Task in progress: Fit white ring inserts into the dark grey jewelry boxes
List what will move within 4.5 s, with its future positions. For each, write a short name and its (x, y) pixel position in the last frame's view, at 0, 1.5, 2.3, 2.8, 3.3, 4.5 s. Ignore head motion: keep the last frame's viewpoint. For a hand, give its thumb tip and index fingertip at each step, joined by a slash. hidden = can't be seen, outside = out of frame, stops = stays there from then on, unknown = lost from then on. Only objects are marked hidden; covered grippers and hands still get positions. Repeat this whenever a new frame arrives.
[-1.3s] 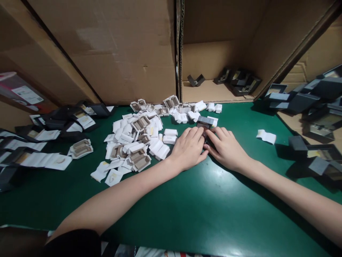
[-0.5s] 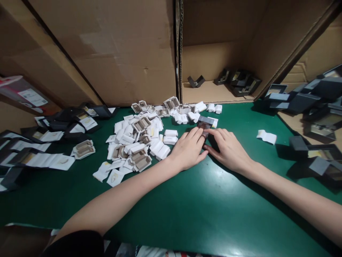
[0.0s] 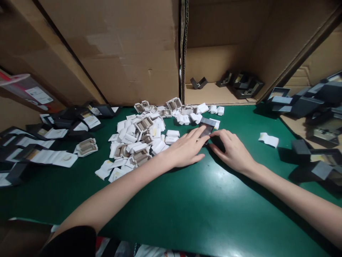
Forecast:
white ring insert: (172, 137) (210, 147) (213, 138) (211, 141) (211, 141) (205, 144)
left hand: (204, 153)/(209, 137) (202, 149)/(215, 137) (199, 147)/(201, 145) (201, 147)/(201, 148) (201, 148)/(201, 149) (200, 143)/(202, 141)
right hand: (211, 144)/(210, 138) (212, 154)/(212, 144) (217, 144)/(213, 137) (214, 149)/(210, 140) (212, 148)/(211, 142) (216, 145)/(208, 142)

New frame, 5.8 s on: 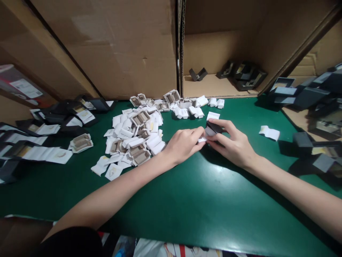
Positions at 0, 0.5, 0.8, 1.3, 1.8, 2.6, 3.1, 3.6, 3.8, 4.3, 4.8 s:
dark grey jewelry box: (212, 131) (213, 131) (213, 131) (212, 131) (212, 130) (211, 134) (210, 133) (210, 133) (209, 134) (204, 132) (205, 132)
left hand: (203, 143)/(203, 140) (204, 141)/(202, 145) (204, 141)/(202, 145) (204, 147)/(202, 146) (197, 139)/(201, 136) (205, 144)/(205, 143) (206, 146)/(203, 145) (199, 148)/(205, 147) (202, 146)/(205, 147) stops
right hand: (211, 141)/(208, 141) (213, 141)/(209, 140) (213, 143)/(210, 143) (213, 143)/(211, 142) (214, 143)/(211, 142) (209, 150)/(212, 148) (209, 148)/(209, 148) (208, 149)/(206, 147) (209, 150)/(207, 148) (210, 147)/(208, 147) (207, 147)/(206, 145)

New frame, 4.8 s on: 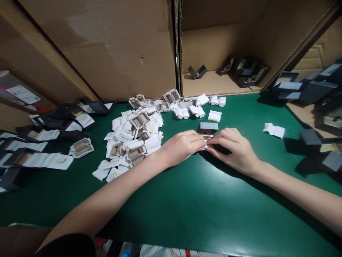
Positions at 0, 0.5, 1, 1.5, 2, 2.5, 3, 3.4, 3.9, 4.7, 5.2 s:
dark grey jewelry box: (207, 133) (208, 133) (207, 133) (207, 133) (207, 137) (203, 133) (193, 128) (191, 130) (199, 140) (200, 142) (202, 142)
white ring insert: (206, 143) (207, 144) (207, 145) (206, 146) (207, 150) (203, 144) (195, 136) (191, 136) (198, 146) (198, 148) (201, 149)
creased white pad: (274, 130) (274, 130) (274, 130) (274, 130) (274, 130) (274, 130) (268, 126) (264, 125) (220, 143) stops
left hand: (206, 148)/(207, 147) (203, 149)/(204, 149) (202, 152)/(206, 150) (204, 156)/(207, 151) (204, 157)/(204, 156) (199, 155)/(200, 155) (192, 149)/(196, 143) (187, 147)/(197, 141) (192, 152)/(204, 149) (194, 157)/(204, 151) (196, 159)/(205, 152)
right hand: (210, 148)/(209, 145) (212, 149)/(212, 150) (217, 154)/(215, 156) (215, 153)/(215, 156) (228, 123)/(223, 121) (223, 124)/(220, 120) (256, 123)/(268, 120) (253, 127)/(257, 125) (237, 128)/(232, 124) (202, 120)/(196, 114) (193, 107)/(189, 98)

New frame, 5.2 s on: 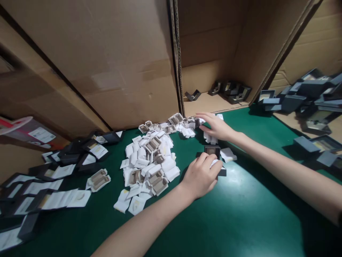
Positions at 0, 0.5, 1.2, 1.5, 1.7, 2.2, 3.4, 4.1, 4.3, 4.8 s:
white ring insert tray: hidden (191, 122) (200, 123) stops
white lid pad: hidden hidden hidden hidden (166, 140) (184, 138) (199, 141) (212, 141) (212, 146) (216, 148)
left hand: (213, 174)/(220, 166) (214, 175)/(219, 168) (215, 176)/(220, 168) (216, 176)/(219, 168) (217, 176)/(221, 167) (217, 175)/(220, 166) (215, 173)/(222, 161) (213, 166)/(219, 162) (211, 163)/(215, 161) (208, 163)/(218, 158)
right hand: (200, 127)/(194, 120) (194, 120)/(190, 120) (205, 121)/(201, 124) (182, 133)/(176, 139) (169, 143)/(165, 141) (182, 139)/(181, 136) (202, 139)/(203, 137) (215, 140)/(211, 136) (215, 143)/(210, 140) (216, 144)/(209, 147)

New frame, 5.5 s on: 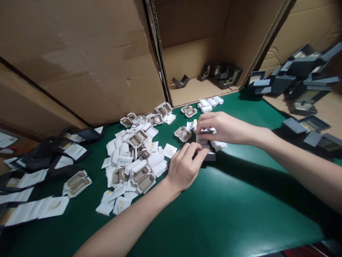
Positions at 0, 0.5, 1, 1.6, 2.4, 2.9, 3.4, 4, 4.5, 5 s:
white lid pad: (203, 141) (201, 139) (206, 140) (198, 136) (198, 136) (199, 135) (199, 135) (200, 136) (199, 137) (202, 136)
left hand: (198, 156)/(206, 151) (198, 155)/(205, 152) (198, 155)/(206, 151) (198, 158)/(205, 152) (198, 157)/(207, 151) (197, 157)/(207, 150) (202, 159)/(204, 149) (202, 160)/(204, 149) (199, 160)/(203, 148) (215, 156)/(200, 126)
right hand: (200, 136)/(199, 138) (202, 134)/(198, 138) (212, 140)/(195, 141) (203, 133)/(199, 135) (201, 135)/(204, 132) (199, 135)/(198, 128) (200, 139)/(195, 136) (201, 140)/(199, 137) (202, 135)/(199, 137) (202, 139)/(200, 136)

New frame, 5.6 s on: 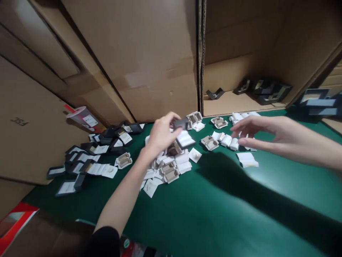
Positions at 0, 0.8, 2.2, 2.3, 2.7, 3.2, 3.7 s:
dark grey jewelry box: (183, 133) (127, 144) (129, 142) stops
white ring insert: (185, 140) (128, 147) (129, 145) stops
dark grey jewelry box: (319, 102) (319, 102) (309, 112) (300, 115) (277, 123) (266, 142) (267, 144)
left hand: (180, 130)/(181, 123) (132, 140)/(133, 135) (237, 202)/(241, 202) stops
right hand: (239, 144)/(232, 133) (239, 143)/(237, 142) (310, 113)/(305, 113) (305, 112)/(298, 113) (269, 134)/(260, 134) (246, 134)/(242, 133) (242, 131)/(237, 130)

